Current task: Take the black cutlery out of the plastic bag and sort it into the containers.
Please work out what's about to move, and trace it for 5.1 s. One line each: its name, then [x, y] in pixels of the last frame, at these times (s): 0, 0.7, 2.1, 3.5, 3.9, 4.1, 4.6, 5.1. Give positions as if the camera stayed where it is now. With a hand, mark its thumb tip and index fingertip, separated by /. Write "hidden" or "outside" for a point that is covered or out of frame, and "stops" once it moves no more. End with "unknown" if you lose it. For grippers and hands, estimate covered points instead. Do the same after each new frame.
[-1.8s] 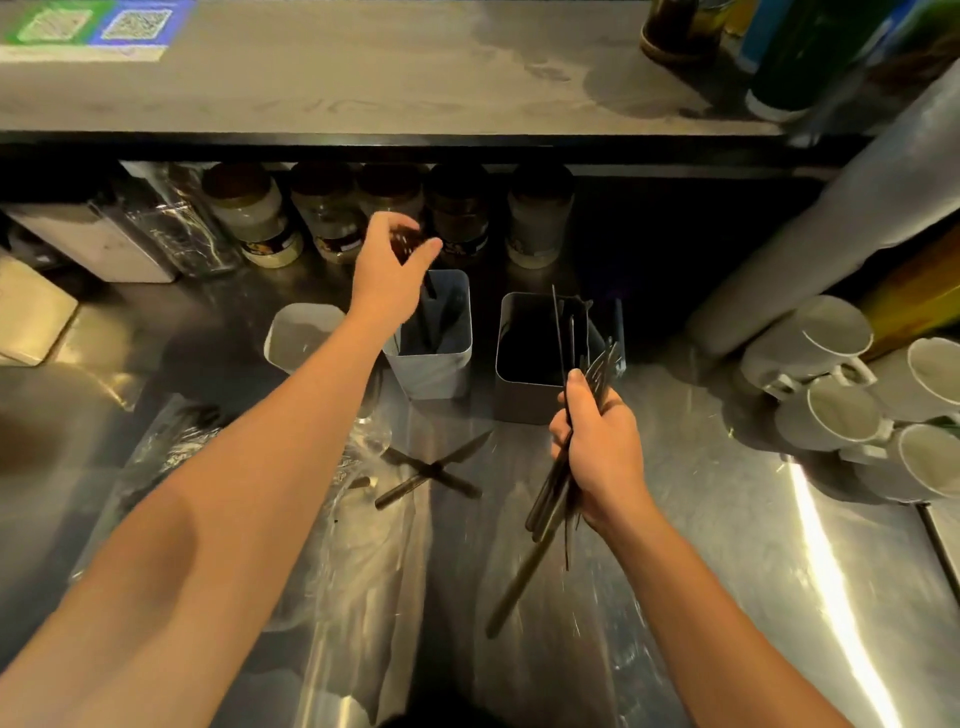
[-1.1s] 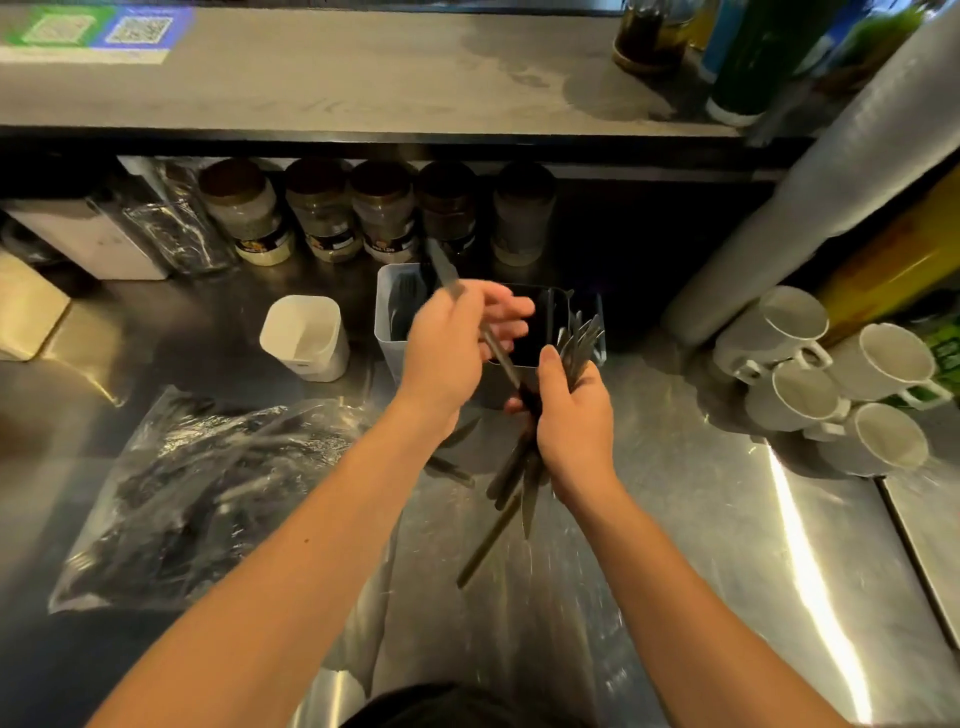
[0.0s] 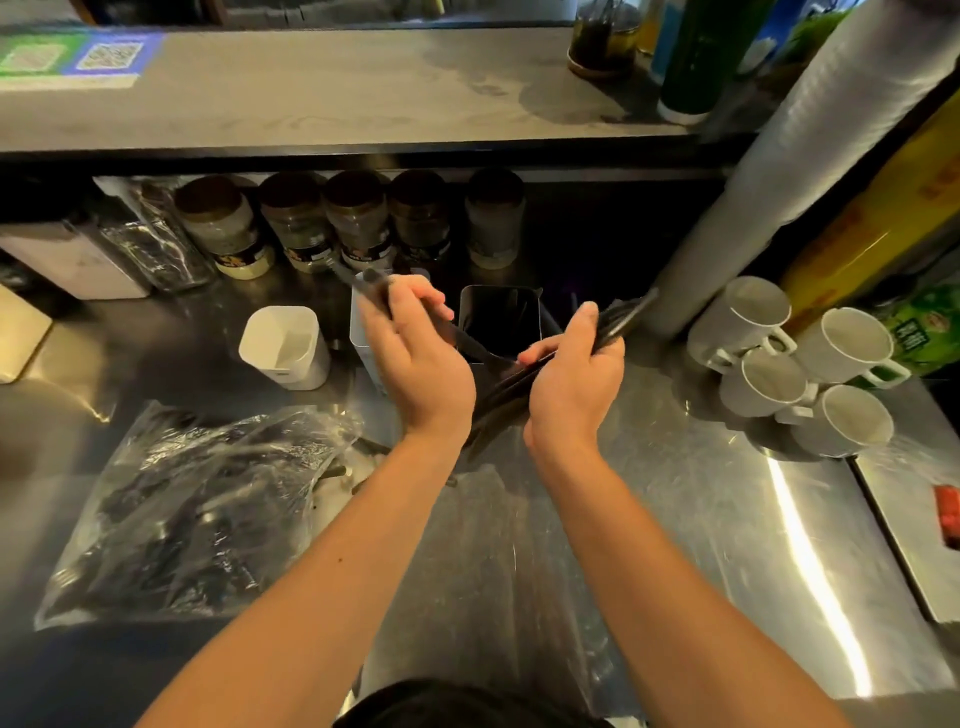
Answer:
bunch of black plastic cutlery: [558, 360] [554, 366] [556, 350] [446, 426] [454, 424] [452, 423] [462, 412] [475, 423]
a few black plastic knives: [427, 318] [388, 278] hidden hidden hidden hidden hidden hidden
black plastic fork: hidden hidden hidden [426, 358] [381, 372] [371, 379] [374, 295] [358, 301]
left hand: [397, 286]/[426, 288] [352, 227]/[385, 233] [416, 314]/[434, 322] [416, 340]/[434, 353] [327, 315]/[332, 310] [321, 329]/[321, 328] [361, 301]/[385, 282] [358, 269]/[361, 264]
right hand: [588, 306]/[569, 318] [573, 301]/[550, 326] [541, 296]/[549, 300] [403, 366]/[409, 396] [422, 372]/[421, 394] [408, 374]/[415, 391] [426, 366]/[436, 382] [440, 379]/[447, 393]

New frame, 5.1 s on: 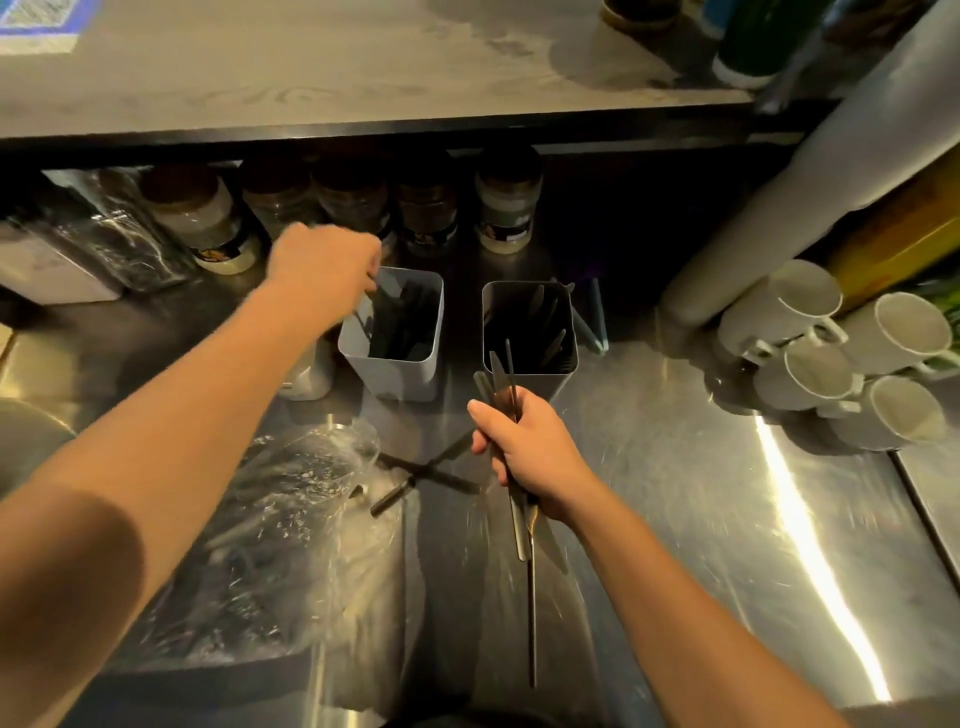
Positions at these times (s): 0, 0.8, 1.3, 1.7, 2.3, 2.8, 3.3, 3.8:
bunch of black plastic cutlery: [514, 450] [621, 468] [559, 458] [533, 453] [578, 442] [593, 448] [581, 472] [521, 456]
left hand: [366, 271]/[369, 265] [567, 363]/[560, 344] [496, 296]/[510, 280] [389, 312]/[368, 264] [524, 370]/[536, 334] [519, 378]/[526, 354] [578, 387]/[557, 411] [496, 512]/[512, 516]
right hand: [473, 401]/[480, 416] [594, 407]/[606, 430] [530, 396]/[538, 414] [505, 396]/[506, 411] [586, 384]/[578, 399] [588, 382]/[578, 410] [593, 380]/[573, 415] [539, 367]/[520, 374]

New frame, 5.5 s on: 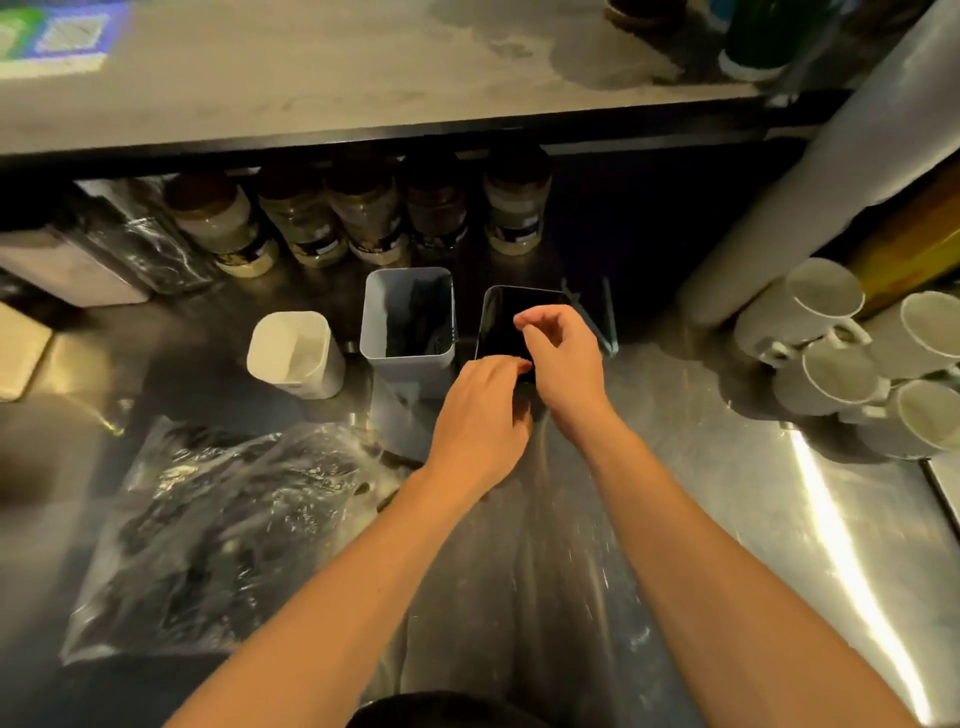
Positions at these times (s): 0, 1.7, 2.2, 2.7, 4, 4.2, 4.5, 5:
bunch of black plastic forks and knives: hidden hidden hidden [309, 485] [503, 505] [505, 523] [508, 505] [505, 482]
clear plastic bag of cutlery: [225, 533] [211, 533] [205, 529] [209, 532] [196, 529] stops
black plastic fork: hidden hidden hidden hidden hidden [415, 433] [393, 382] [389, 305]
left hand: [522, 402]/[526, 361] [173, 576]/[141, 550] [170, 560]/[130, 550] [187, 570]/[166, 500] [391, 430]/[416, 424] [378, 402]/[425, 391] [357, 346]/[389, 343] [394, 259]/[375, 259]
right hand: [531, 331]/[519, 319] [200, 574]/[195, 501] [214, 561]/[201, 482] [253, 529]/[246, 482] [483, 512]/[470, 474] [468, 521]/[460, 505] [474, 502]/[431, 465] [461, 465]/[457, 439]

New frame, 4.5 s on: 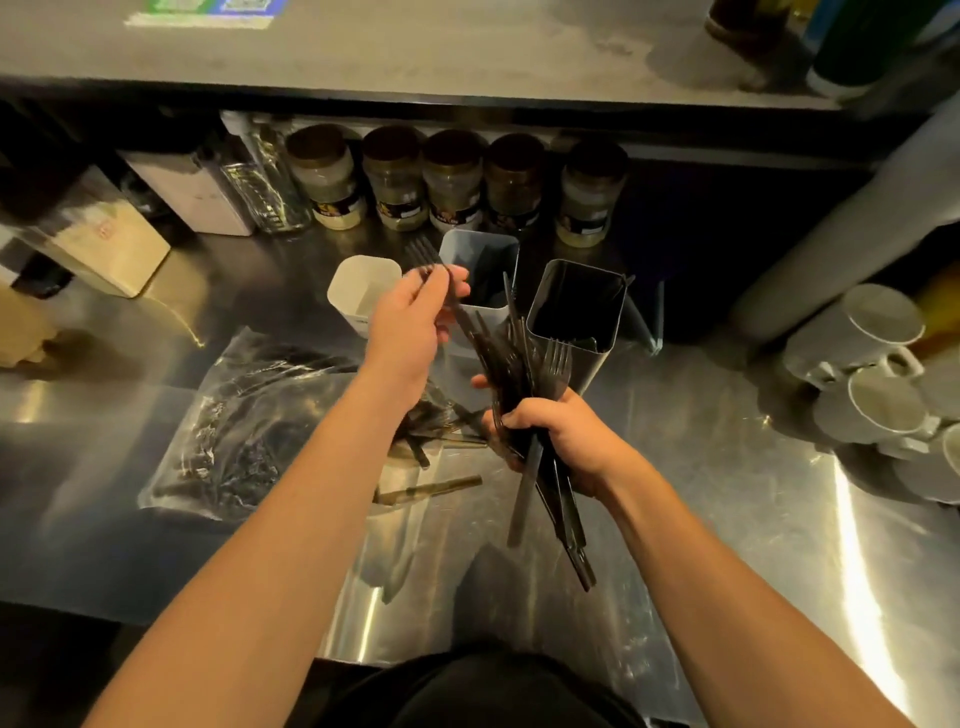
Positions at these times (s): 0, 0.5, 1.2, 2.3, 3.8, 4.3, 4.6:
bunch of black plastic forks and knives: [537, 432] [536, 423] [496, 412] [501, 413] [546, 419] [561, 449] [588, 437]
black plastic fork: [458, 308] [464, 249] hidden hidden hidden hidden hidden
a few black plastic forks: hidden hidden [458, 310] [413, 344] hidden hidden hidden
black plastic knife: hidden hidden hidden hidden [522, 295] [545, 214] hidden
left hand: [434, 271]/[461, 273] [476, 209]/[459, 208] [445, 280]/[455, 284] [460, 284]/[468, 292] [541, 272]/[525, 299] [536, 170]/[533, 175] [614, 287]/[591, 290]
right hand: [508, 421]/[475, 388] [499, 398]/[499, 380] [440, 370]/[457, 358] [480, 347]/[448, 360] [507, 364]/[506, 372] [528, 390]/[534, 401] [563, 363]/[574, 359]

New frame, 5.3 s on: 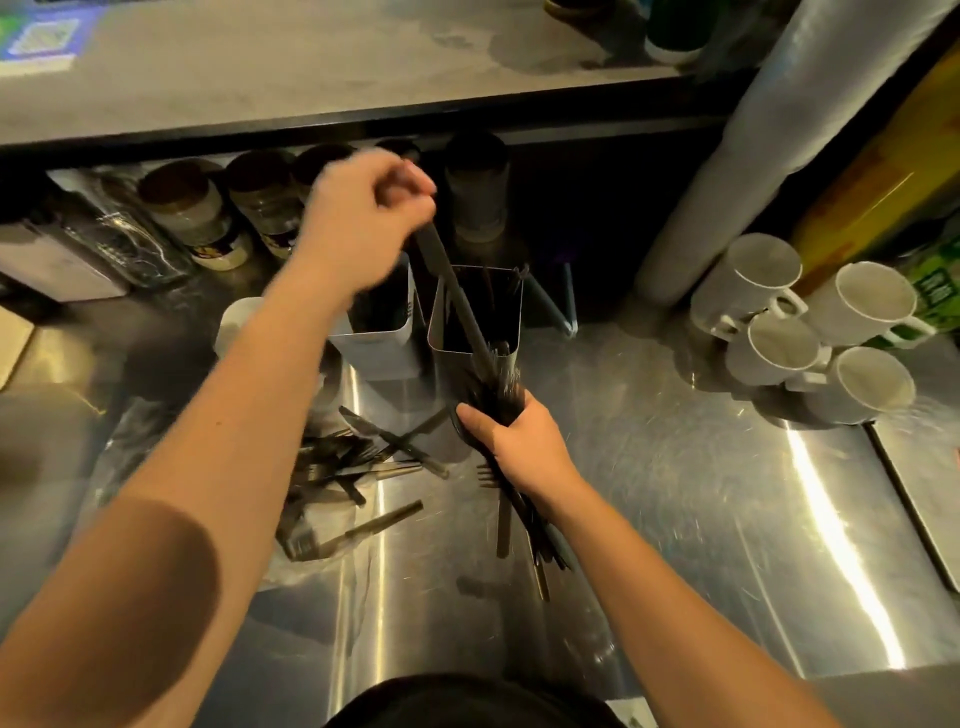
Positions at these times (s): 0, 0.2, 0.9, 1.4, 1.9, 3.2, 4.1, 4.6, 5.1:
bunch of black plastic forks and knives: [513, 458] [524, 454] [498, 444] [440, 451] [424, 473] [441, 436] [428, 482] [421, 484] [433, 436]
black plastic knife: [453, 288] [433, 226] hidden hidden hidden hidden hidden hidden hidden
small bunch of black plastic forks: hidden hidden [484, 374] [290, 328] [283, 362] [335, 414] [362, 414] [287, 357] [270, 212]
left hand: [426, 200]/[432, 185] [419, 160]/[419, 147] [491, 379]/[467, 356] [236, 244]/[230, 251] [355, 317]/[341, 327] [416, 353]/[395, 339] [412, 355]/[428, 364] [304, 273]/[320, 263] [265, 164]/[263, 147]
right hand: [461, 408]/[474, 388] [472, 408]/[481, 390] [445, 394]/[468, 383] [372, 410]/[402, 396] [353, 438]/[370, 419] [405, 349]/[408, 357] [390, 362]/[356, 413] [367, 407]/[352, 430] [393, 365]/[416, 389]

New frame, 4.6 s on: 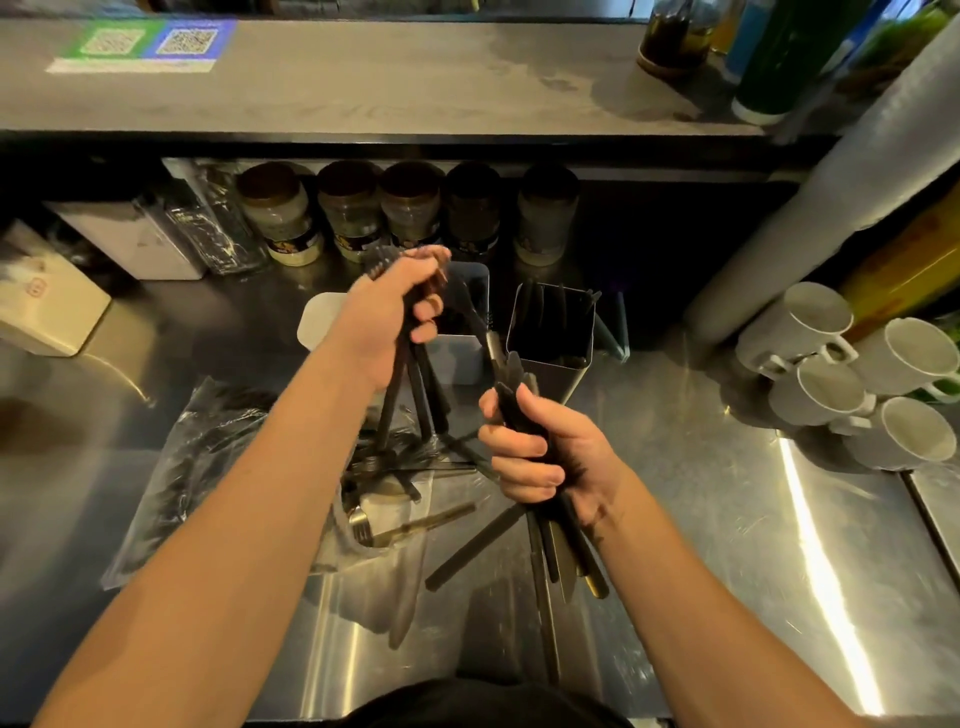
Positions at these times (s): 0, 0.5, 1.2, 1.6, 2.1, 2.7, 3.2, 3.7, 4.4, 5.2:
bunch of black plastic forks and knives: [543, 468] [537, 430] [538, 416] [530, 415] [546, 377] [527, 398] [536, 400] [539, 360] [528, 405] [534, 420]
small bunch of black plastic forks: [408, 345] [408, 215] [425, 246] [445, 297] hidden hidden hidden hidden hidden hidden
black plastic fork: hidden hidden hidden hidden [519, 390] [421, 282] hidden hidden hidden hidden
left hand: [432, 271]/[449, 264] [406, 173]/[408, 158] [439, 187]/[431, 169] [407, 220]/[419, 216] [524, 397]/[511, 394] [404, 240]/[374, 199] [461, 267]/[457, 263] [501, 393]/[503, 423] [500, 292]/[494, 255] [417, 207]/[415, 204]
right hand: [499, 394]/[480, 413] [505, 362]/[523, 386] [508, 357]/[529, 385] [514, 346]/[533, 375] [535, 332]/[535, 348] [545, 331]/[528, 340] [533, 347]/[513, 329] [548, 313]/[536, 297] [500, 346]/[490, 341] [500, 363]/[492, 365]

